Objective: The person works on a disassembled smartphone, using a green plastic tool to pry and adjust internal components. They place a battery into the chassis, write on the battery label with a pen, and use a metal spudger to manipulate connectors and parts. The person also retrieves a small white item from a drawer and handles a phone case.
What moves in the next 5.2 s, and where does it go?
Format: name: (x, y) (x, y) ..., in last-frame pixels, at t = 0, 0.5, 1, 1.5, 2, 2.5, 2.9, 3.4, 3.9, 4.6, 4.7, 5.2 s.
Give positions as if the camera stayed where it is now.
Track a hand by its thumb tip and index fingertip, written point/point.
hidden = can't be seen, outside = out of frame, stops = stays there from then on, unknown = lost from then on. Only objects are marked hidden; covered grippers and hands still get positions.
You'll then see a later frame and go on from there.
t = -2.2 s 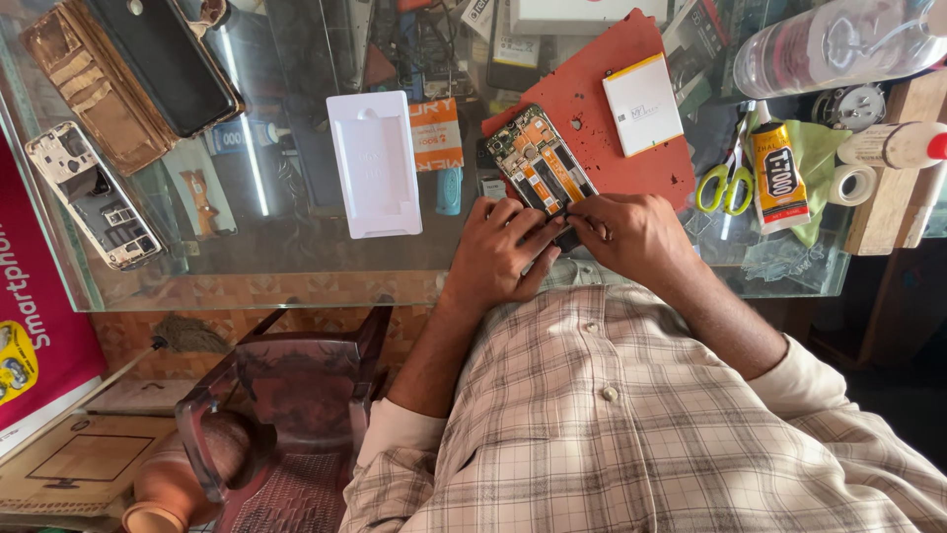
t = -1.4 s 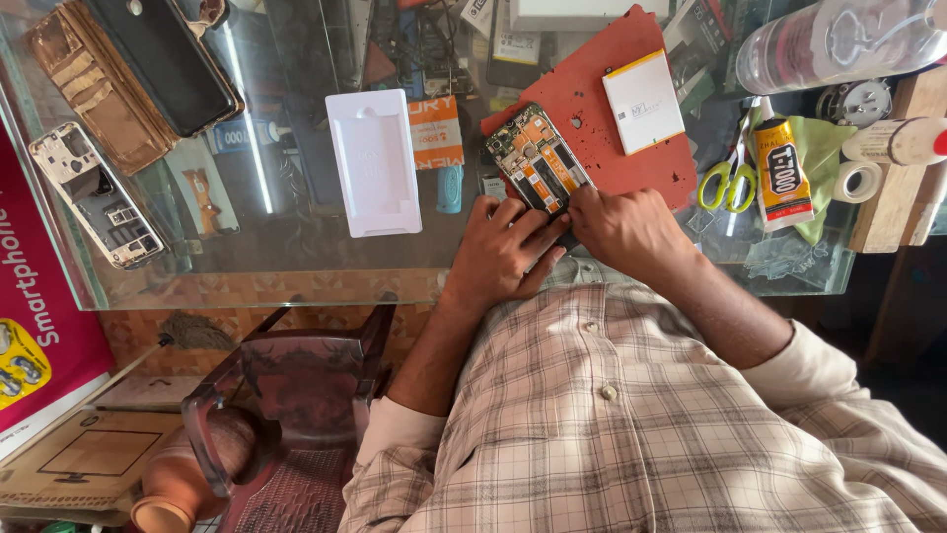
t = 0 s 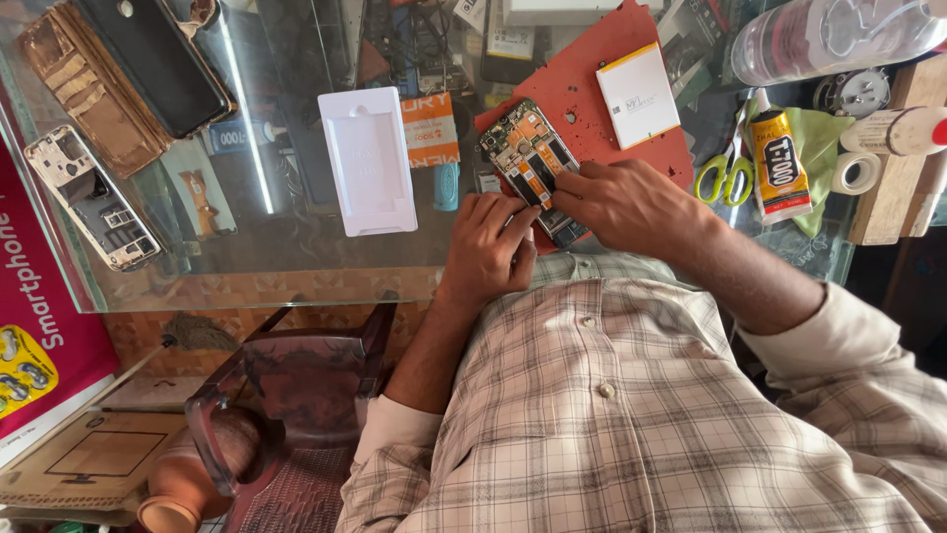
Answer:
opened black smartphone: (539, 170) (532, 189) (523, 190) (531, 190) (527, 191) (513, 205) (502, 209) (477, 208) (471, 212) (450, 221) (445, 223) (411, 265)
white and yellow phone battery: (638, 96) (638, 96) (638, 96) (638, 96) (617, 114) (572, 200) (563, 203) (481, 243) (477, 244) (440, 256) (435, 258) (384, 310)
left hand: (526, 232)/(534, 207) (522, 251)/(530, 224) (525, 256)/(534, 230) (500, 214)/(502, 186) (519, 188)/(460, 150) (486, 207)/(451, 180) (487, 230)/(464, 186) (476, 245)/(450, 186) (473, 247)/(451, 198) (432, 249)/(413, 191) (426, 250)/(403, 191) (410, 267)/(387, 227)
right hand: (578, 208)/(564, 195) (574, 224)/(566, 208) (570, 240)/(573, 225) (686, 203)/(694, 188) (599, 148)/(650, 98) (567, 218)/(581, 203) (562, 223)/(586, 182) (500, 261)/(511, 223) (494, 267)/(498, 237) (517, 255)/(511, 225) (519, 256)/(508, 244) (469, 301)/(478, 290)

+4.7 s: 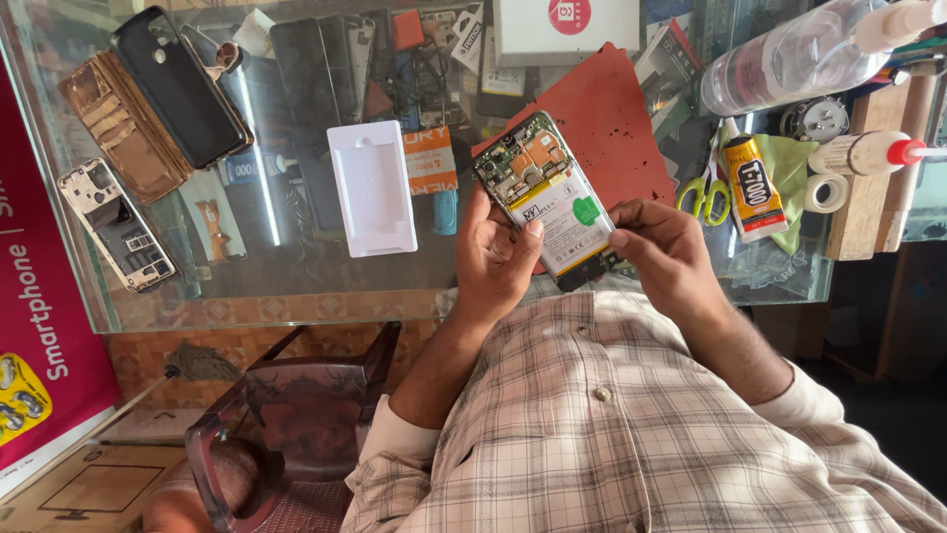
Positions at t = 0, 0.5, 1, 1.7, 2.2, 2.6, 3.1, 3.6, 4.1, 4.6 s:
opened black smartphone: (549, 200) (524, 234) (535, 244) (556, 245) (579, 248) (590, 243) (577, 235) (545, 218) (534, 259) (535, 249)
white and yellow phone battery: (562, 221) (532, 261) (535, 266) (549, 274) (573, 275) (584, 271) (584, 262) (559, 234) hidden hidden
left hand: (538, 220)/(515, 165) (532, 232)/(510, 194) (564, 249)/(524, 212) (567, 258)/(536, 215) (594, 261)/(564, 219) (608, 260)/(579, 214) (585, 225)/(568, 184) (438, 192)/(565, 155) (483, 253)/(496, 187) (525, 232)/(508, 202)
right hand: (618, 234)/(605, 224) (578, 272)/(585, 263) (577, 247)/(586, 219) (593, 243)/(597, 211) (626, 248)/(636, 224) (633, 244)/(637, 218) (701, 221)/(685, 206) (593, 287)/(611, 228) (569, 290)/(566, 264) (563, 258)/(565, 260)

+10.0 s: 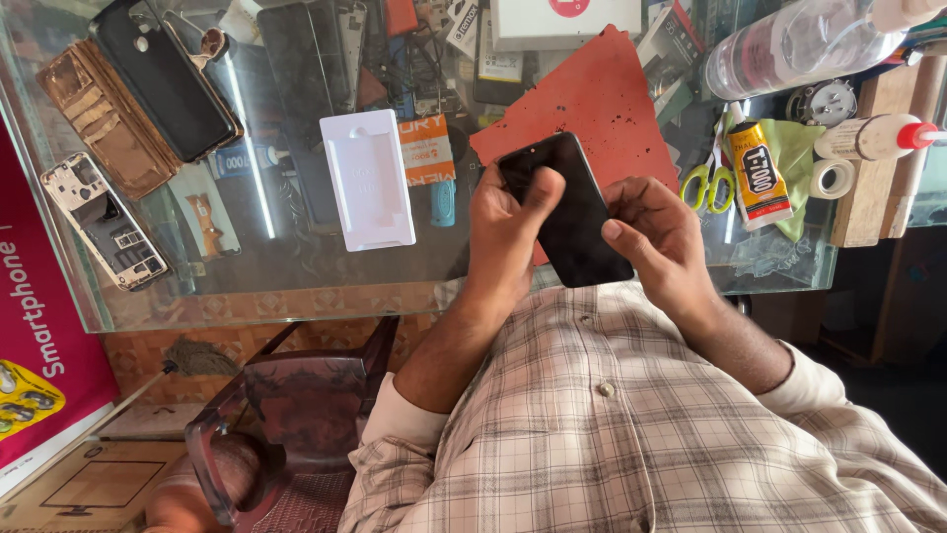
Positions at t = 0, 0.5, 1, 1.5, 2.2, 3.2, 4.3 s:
opened black smartphone: (567, 210) (576, 203) (579, 207) (577, 208) (562, 215) (587, 222) (595, 223)
white and yellow phone battery: hidden hidden hidden hidden (578, 241) (591, 247) (599, 249)
left hand: (544, 184)/(541, 164) (531, 176)/(534, 137) (539, 176)/(536, 138) (539, 190)/(539, 155) (578, 229)/(544, 152) (578, 225)/(585, 181) (579, 237)/(591, 188)
right hand: (609, 225)/(603, 203) (607, 224)/(608, 192) (611, 226)/(607, 195) (611, 225)/(611, 196) (595, 264)/(610, 243) (629, 213)/(635, 190) (635, 224)/(643, 201)

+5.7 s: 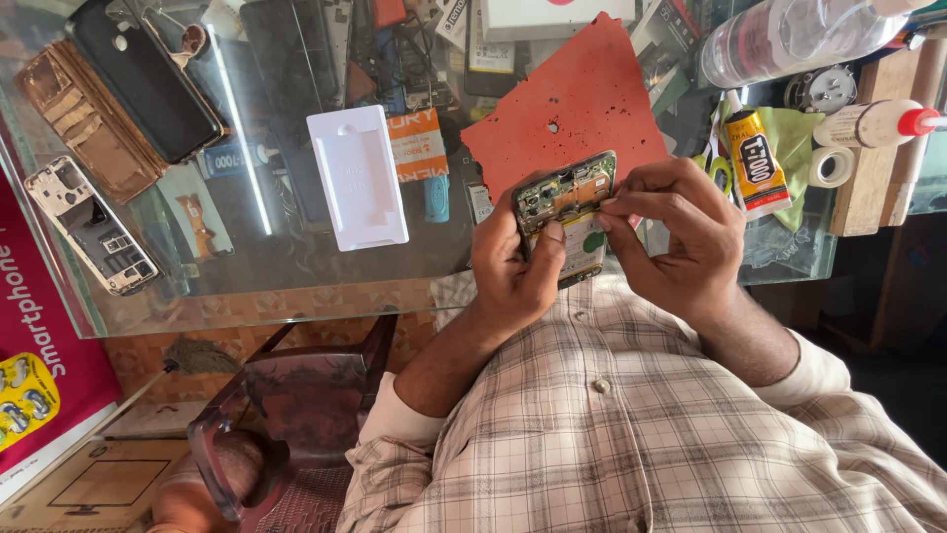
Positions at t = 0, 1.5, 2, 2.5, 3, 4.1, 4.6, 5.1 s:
opened black smartphone: (565, 219) (577, 228) (582, 228) (584, 230) (550, 205) (553, 236) (575, 244) (575, 245)
white and yellow phone battery: (574, 244) (581, 256) (587, 256) (590, 256) (567, 221) hidden hidden hidden
left hand: (553, 225)/(555, 178) (559, 227)/(565, 198) (567, 234)/(568, 193) (572, 235)/(572, 195) (466, 164)/(525, 109) (533, 236)/(525, 200) (578, 223)/(549, 209) (583, 221)/(551, 208)
right hand: (605, 214)/(616, 202) (617, 223)/(636, 185) (620, 218)/(636, 197) (621, 216)/(629, 193) (564, 309)/(587, 230) (605, 289)/(600, 260) (609, 253)/(613, 254) (611, 253)/(616, 255)

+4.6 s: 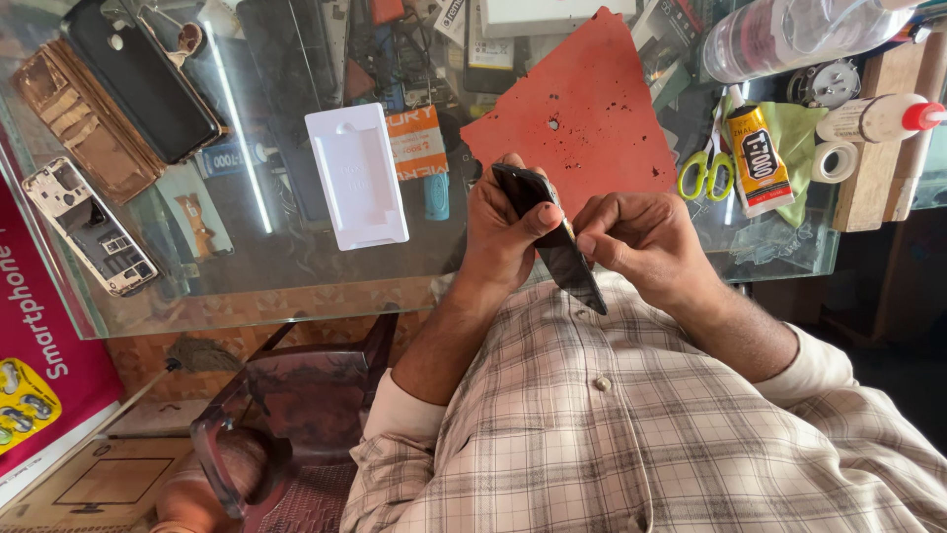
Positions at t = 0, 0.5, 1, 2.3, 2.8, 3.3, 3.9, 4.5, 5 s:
opened black smartphone: (552, 235) (552, 237) (552, 236) (556, 236) (558, 236) (559, 236) (564, 233) (582, 181) (592, 166)
left hand: (553, 212)/(524, 198) (558, 210)/(527, 197) (558, 209)/(530, 194) (563, 207)/(535, 197) (564, 208)/(538, 196) (567, 207)/(539, 197) (570, 198)/(547, 187) (465, 167)/(531, 140) (349, 235)/(336, 235)

